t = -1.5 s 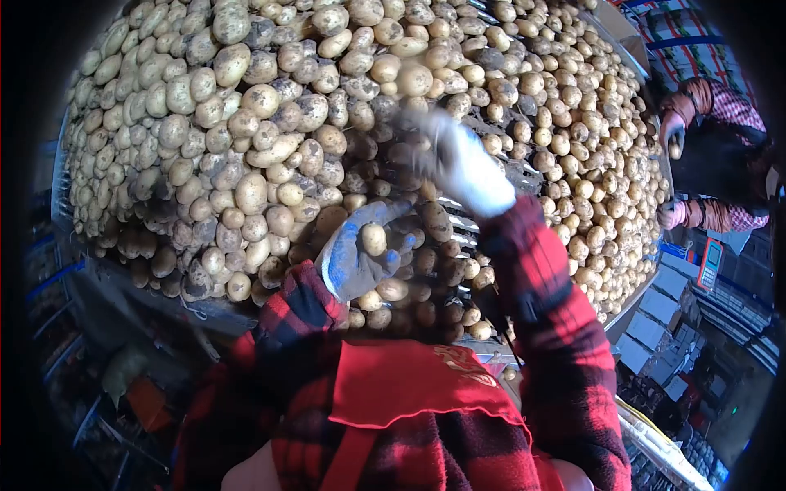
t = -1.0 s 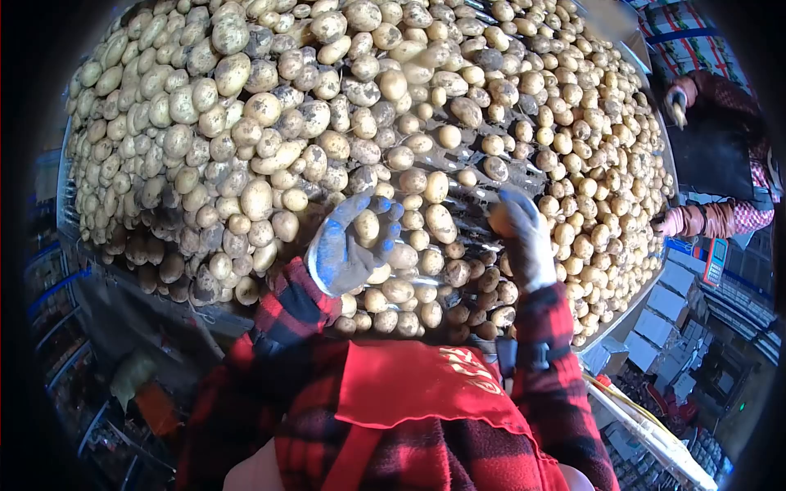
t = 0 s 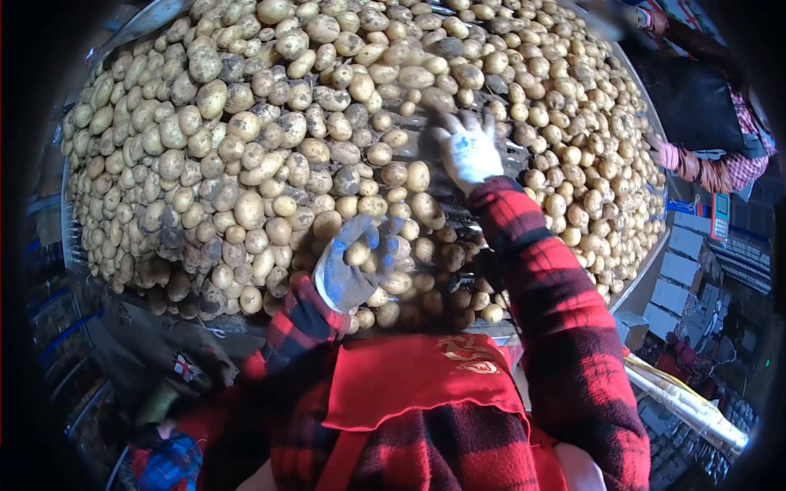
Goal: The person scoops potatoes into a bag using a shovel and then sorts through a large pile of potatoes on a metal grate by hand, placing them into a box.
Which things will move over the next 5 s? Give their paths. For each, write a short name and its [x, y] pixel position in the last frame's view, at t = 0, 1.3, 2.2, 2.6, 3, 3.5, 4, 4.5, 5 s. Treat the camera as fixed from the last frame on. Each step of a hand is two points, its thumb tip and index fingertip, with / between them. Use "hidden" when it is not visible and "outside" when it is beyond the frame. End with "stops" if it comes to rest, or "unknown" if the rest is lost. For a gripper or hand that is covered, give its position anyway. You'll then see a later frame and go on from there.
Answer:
handful of small potatoes: [359, 253] [369, 250] [376, 267] [382, 270] [387, 267] [338, 285] [327, 286] [324, 287] [310, 295]
pair of small yellow potatoes: hidden hidden hidden hidden hidden hidden [436, 185] [424, 226] [484, 229]
left hand: [353, 225]/[372, 218] [371, 224]/[398, 208] [388, 230]/[416, 224] [385, 226]/[417, 237] [371, 230]/[410, 231] [316, 254]/[357, 255] [291, 260]/[332, 257] [274, 260]/[315, 248] [265, 270]/[304, 258]
right hand: [447, 139]/[442, 121] [437, 215]/[421, 179] [473, 122]/[476, 105] [481, 217]/[481, 194] [459, 255]/[456, 223] [447, 170]/[449, 144] [439, 187]/[430, 177] [433, 226]/[427, 221] [492, 209]/[472, 204]

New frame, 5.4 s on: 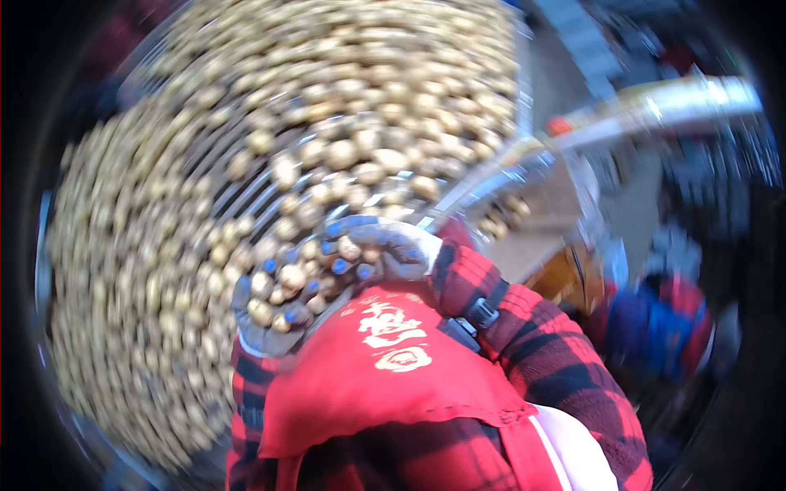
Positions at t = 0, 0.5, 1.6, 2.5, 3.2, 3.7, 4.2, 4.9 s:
handful of small potatoes: [280, 295] [403, 256] hidden hidden hidden hidden hidden hidden
pair of small yellow potatoes: [355, 250] [589, 232] hidden hidden hidden hidden hidden hidden
large round yellow potato: hidden hidden hidden [524, 196] [565, 200] [589, 272] hidden hidden
left hand: [239, 275]/[268, 265] [381, 216]/[418, 223] [626, 188]/[613, 193] [456, 217]/[469, 183] [457, 219]/[472, 185] [459, 222]/[467, 187] [345, 270]/[336, 238] [317, 279]/[294, 242]
right hand: [362, 240]/[337, 233] [602, 224]/[596, 219] [530, 250]/[538, 238] [516, 190]/[523, 192] [564, 206]/[566, 192] [581, 274]/[600, 264] [423, 265]/[415, 233] [370, 172]/[372, 138]

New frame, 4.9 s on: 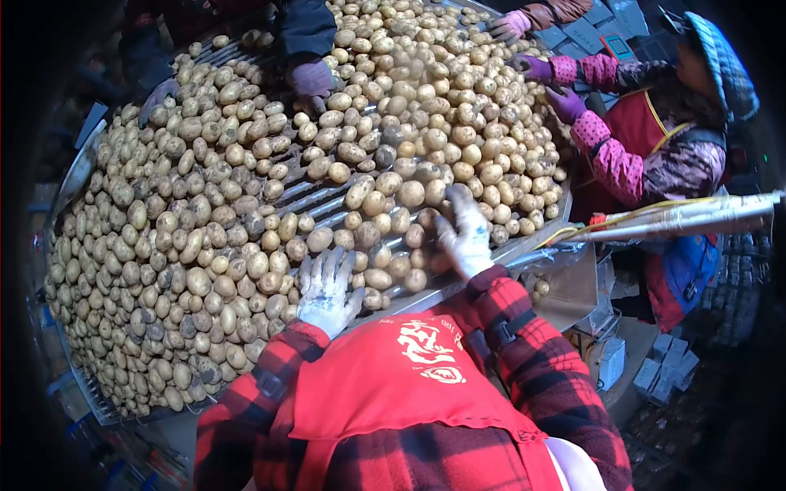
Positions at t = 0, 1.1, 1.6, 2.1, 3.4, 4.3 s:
left hand: [359, 295]/[351, 254] [374, 194]/[366, 158] [385, 207]/[395, 180] [348, 245]/[345, 217] [357, 222]/[326, 193] [380, 171]/[371, 156]
right hand: [439, 218]/[450, 189] [369, 156]/[382, 122] [481, 168]/[498, 146] [429, 208]/[434, 170] [405, 296]/[386, 272] [380, 220]/[369, 205]

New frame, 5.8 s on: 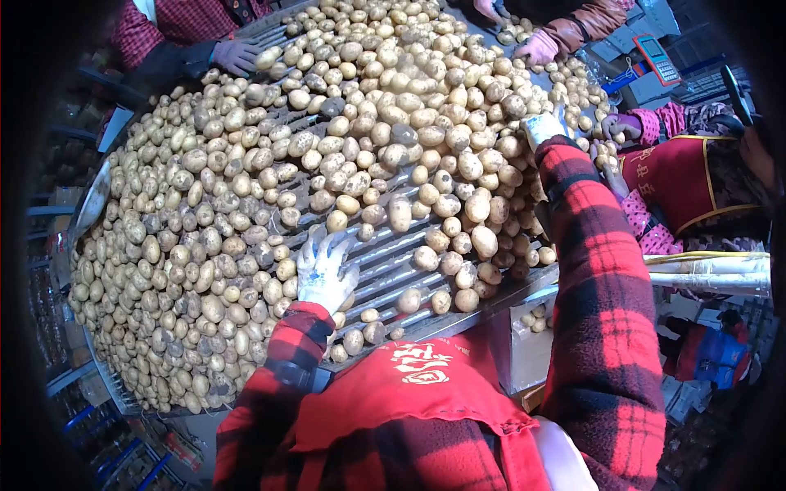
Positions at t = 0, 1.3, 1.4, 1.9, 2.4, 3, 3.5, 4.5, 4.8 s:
left hand: [352, 270]/[349, 241] [445, 323]/[466, 296] [444, 324]/[465, 297] [384, 312]/[391, 289] [323, 308]/[306, 279] [321, 316]/[301, 281] [376, 317]/[371, 276] [342, 295]/[348, 279] [333, 297]/[338, 280]
right hand: [528, 129]/[527, 128] [607, 403]/[605, 401] [599, 390]/[600, 389] [507, 298]/[519, 277] [294, 228]/[272, 208] [421, 160]/[409, 137] [417, 306]/[403, 286] [407, 277]/[402, 246] [414, 198]/[419, 192]

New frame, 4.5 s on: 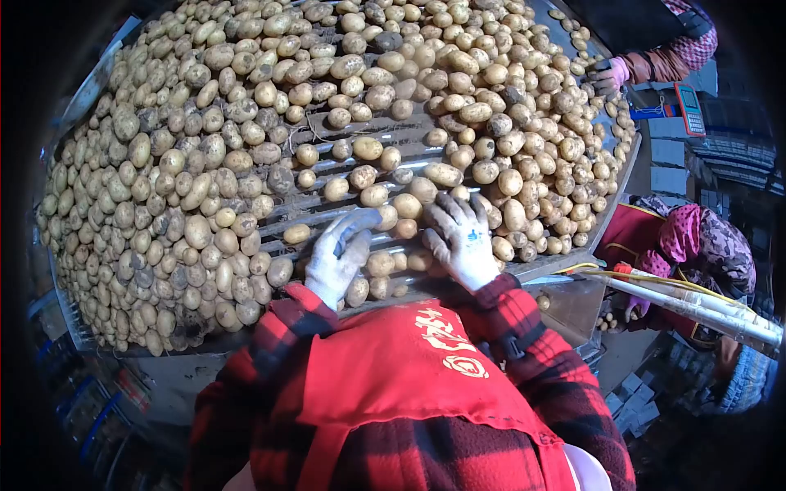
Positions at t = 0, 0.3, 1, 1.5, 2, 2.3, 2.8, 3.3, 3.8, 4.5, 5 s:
tiny potato: hidden hidden hidden [335, 260] [333, 263] [349, 274] [389, 310] [378, 305] hidden hidden hidden
pale oblong potato: hidden hidden hidden hidden [450, 191] [455, 255] [508, 382] hidden hidden hidden hidden
left hand: [367, 237]/[376, 221] [354, 238]/[361, 220] [349, 239]/[357, 224] [333, 244]/[355, 232] [330, 246]/[348, 230] [355, 249]/[377, 241] [407, 304]/[425, 284] [399, 294]/[412, 276] [298, 255]/[303, 229] [292, 243]/[299, 221] [198, 92]/[192, 69]
right hand: [432, 233]/[436, 199] [455, 154]/[460, 150] [448, 164]/[453, 154] [409, 242]/[404, 210] [456, 190]/[443, 182] [471, 263]/[454, 258] [522, 384]/[517, 362] [542, 345]/[553, 338] [344, 249]/[330, 229] [449, 90]/[443, 73] [261, 61]/[265, 42]

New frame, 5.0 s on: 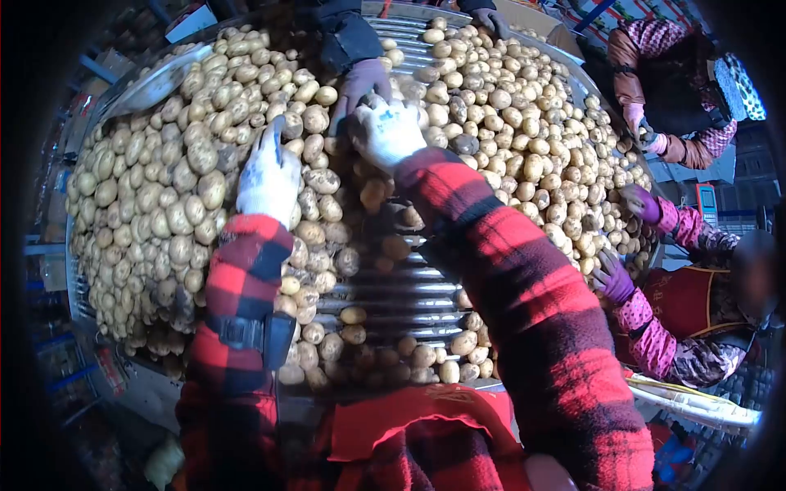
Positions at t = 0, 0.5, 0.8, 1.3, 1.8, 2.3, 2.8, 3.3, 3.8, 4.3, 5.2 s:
handful of large dirty potatoes: hidden hidden hidden hidden hidden hidden hidden [495, 353] [544, 408] hidden hidden
left hand: [290, 152]/[286, 121] [377, 197]/[378, 158] [396, 304]/[411, 281] [355, 317]/[362, 295] [336, 266]/[343, 240] [370, 207]/[378, 186] [373, 201]/[368, 178] [427, 226]/[415, 209] [464, 381]/[469, 358] [443, 365]/[452, 355] [370, 327]/[380, 314]
right hand: [354, 138]/[359, 116] [381, 180]/[385, 147] [415, 287]/[413, 254] [406, 329]/[401, 309] [387, 215]/[390, 204] [408, 179]/[401, 167] [397, 237]/[399, 219] [507, 345]/[475, 316] [562, 404]/[551, 391] [534, 373]/[549, 357] [365, 269]/[363, 246]

